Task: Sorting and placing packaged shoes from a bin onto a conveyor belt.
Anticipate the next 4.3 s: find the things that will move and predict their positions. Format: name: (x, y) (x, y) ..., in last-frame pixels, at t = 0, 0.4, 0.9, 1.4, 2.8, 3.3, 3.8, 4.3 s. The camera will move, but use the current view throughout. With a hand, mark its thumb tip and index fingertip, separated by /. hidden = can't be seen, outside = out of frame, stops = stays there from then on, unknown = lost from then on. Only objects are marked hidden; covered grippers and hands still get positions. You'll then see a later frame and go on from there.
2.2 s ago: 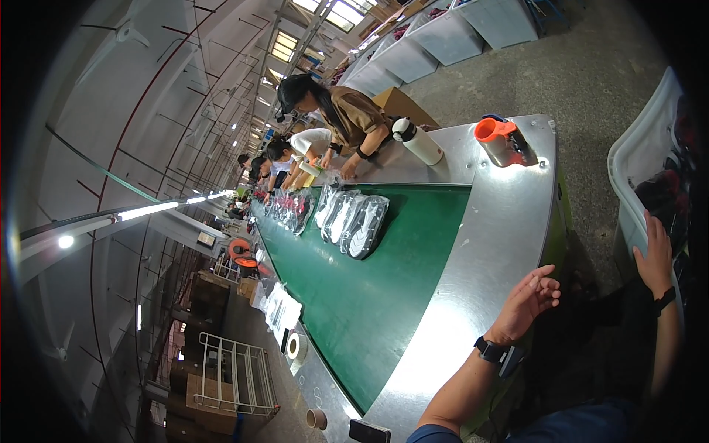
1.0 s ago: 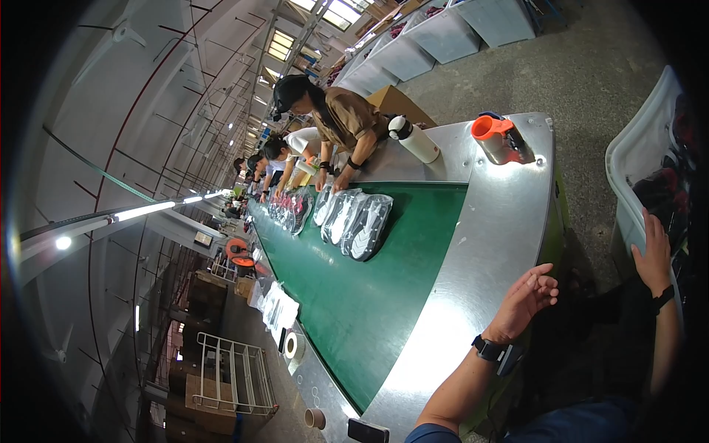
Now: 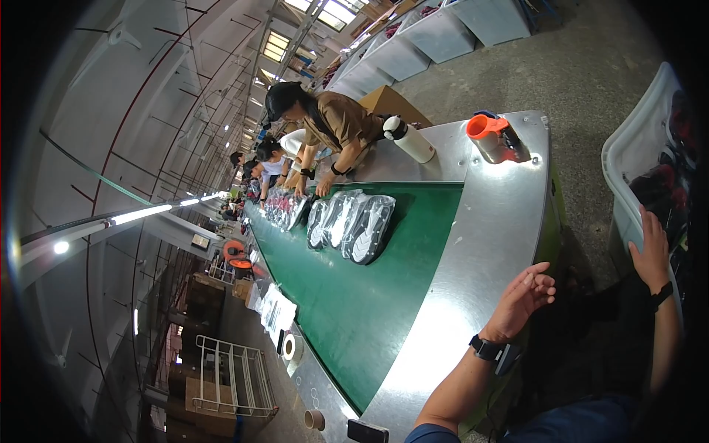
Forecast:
bagged pair of black and red shoes: (370, 229) (370, 229) (370, 229) (370, 229) (370, 229) (391, 229) (404, 230) (426, 266)
left hand: (529, 276)/(546, 264) (529, 276)/(546, 264) (529, 277)/(547, 265) (530, 277)/(547, 265) (495, 268)/(517, 260) (391, 238)/(375, 235) (409, 241)/(384, 237) (389, 294)/(409, 271)

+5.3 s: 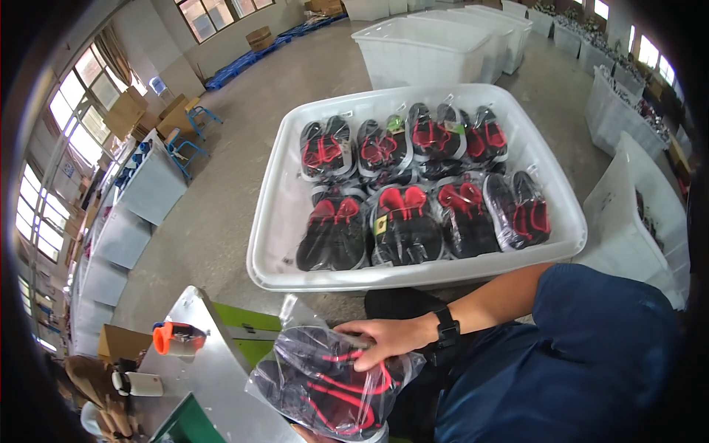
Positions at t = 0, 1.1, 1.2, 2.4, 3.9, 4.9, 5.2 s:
bagged pair of black and red shoes: (330, 379) (456, 216) (456, 216) (450, 222) stops
bagged pair of black and red shoes: outside outside outside outside outside outside (258, 423)
left hand: (300, 425)/(304, 409) (305, 417)/(322, 396) (304, 416)/(322, 395) (290, 426)/(305, 403) outside outside outside/(251, 435)
right hand: (358, 366)/(331, 338) (459, 213)/(467, 209) (452, 208)/(456, 202) (360, 294)/(340, 272) (355, 295)/(330, 263) (335, 300)/(321, 271) (292, 388)/(272, 363)

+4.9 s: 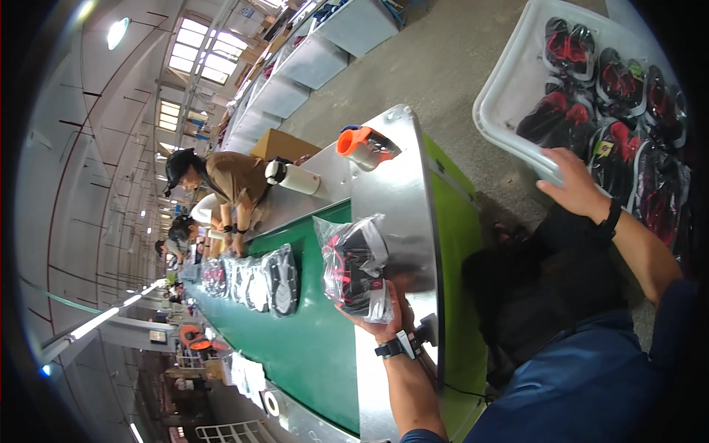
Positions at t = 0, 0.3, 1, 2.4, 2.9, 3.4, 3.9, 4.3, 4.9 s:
bagged pair of black and red shoes: (357, 269) (407, 256) (590, 137) (602, 139) hidden hidden hidden hidden hidden
bagged pair of black and red shoes: (278, 280) (278, 280) (278, 280) (278, 280) (278, 280) (278, 280) (278, 280) (288, 276) (306, 290)
left hand: (338, 303)/(353, 279) (365, 290)/(383, 264) (379, 285)/(407, 256) (387, 283)/(402, 261) (405, 271)/(418, 248) (406, 264)/(421, 241) (326, 274)/(326, 270) (319, 286)/(298, 288) (316, 309)/(336, 297)
right hand: (545, 184)/(546, 151) (483, 234)/(470, 203) (628, 133)/(608, 119) (583, 172)/(578, 149) (561, 163)/(547, 136) unknown

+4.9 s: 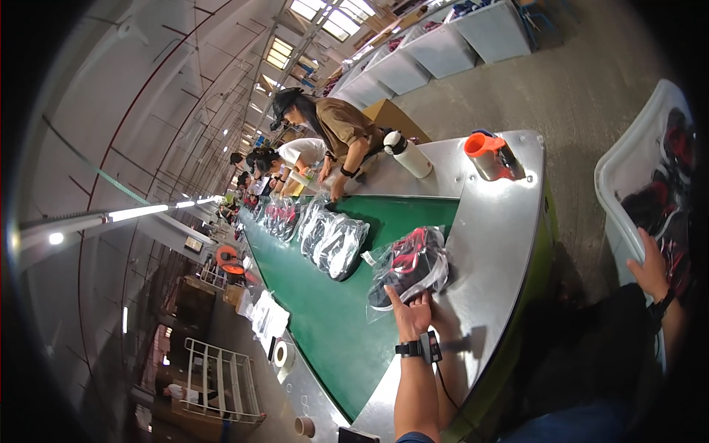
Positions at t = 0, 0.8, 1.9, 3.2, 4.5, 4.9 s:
bagged pair of black and red shoes: (407, 269) (400, 265) (665, 192) (648, 200) stops
left hand: (386, 287)/(405, 283) (382, 289)/(391, 270) (515, 288)/(538, 272) (502, 280)/(531, 269) (480, 267)/(509, 257) (483, 272)/(510, 264)
right hand: (637, 265)/(646, 230) (634, 250)/(640, 224) (693, 206)/(680, 200) (629, 290)/(640, 264) (633, 283)/(642, 263) (632, 285)/(643, 261)

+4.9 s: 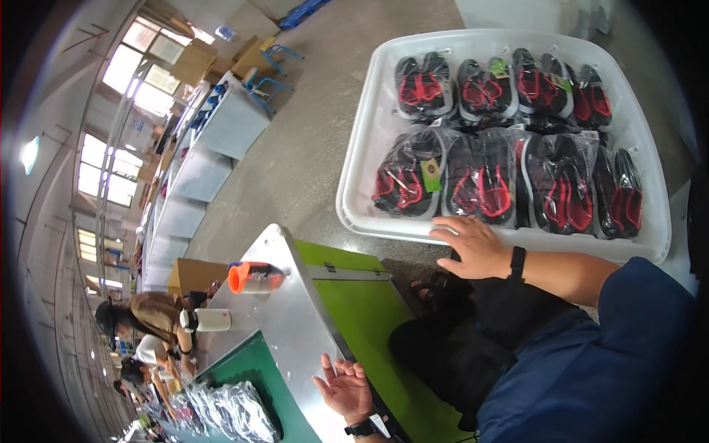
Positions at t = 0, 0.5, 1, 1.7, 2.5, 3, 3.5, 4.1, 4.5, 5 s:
bagged pair of black and red shoes: (246, 413) (246, 413) (246, 413) (246, 413) (271, 417) (287, 415) (374, 370) (545, 99) (579, 112) (598, 120)
left hand: (312, 378)/(324, 357) (319, 375)/(330, 354) (311, 380)/(323, 361) (275, 410)/(282, 401) outside/(289, 431) outside/(284, 438) (373, 424)/(335, 414) (332, 385)/(350, 355) (309, 393)/(321, 372) unknown
right hand: (445, 261)/(437, 235) (457, 258)/(447, 233) (442, 255)/(435, 233) (456, 245)/(443, 227) (450, 254)/(438, 230) (446, 255)/(437, 234) (420, 353)/(388, 322) (569, 110)/(543, 55) (602, 116)/(582, 88) (624, 122)/(606, 100)

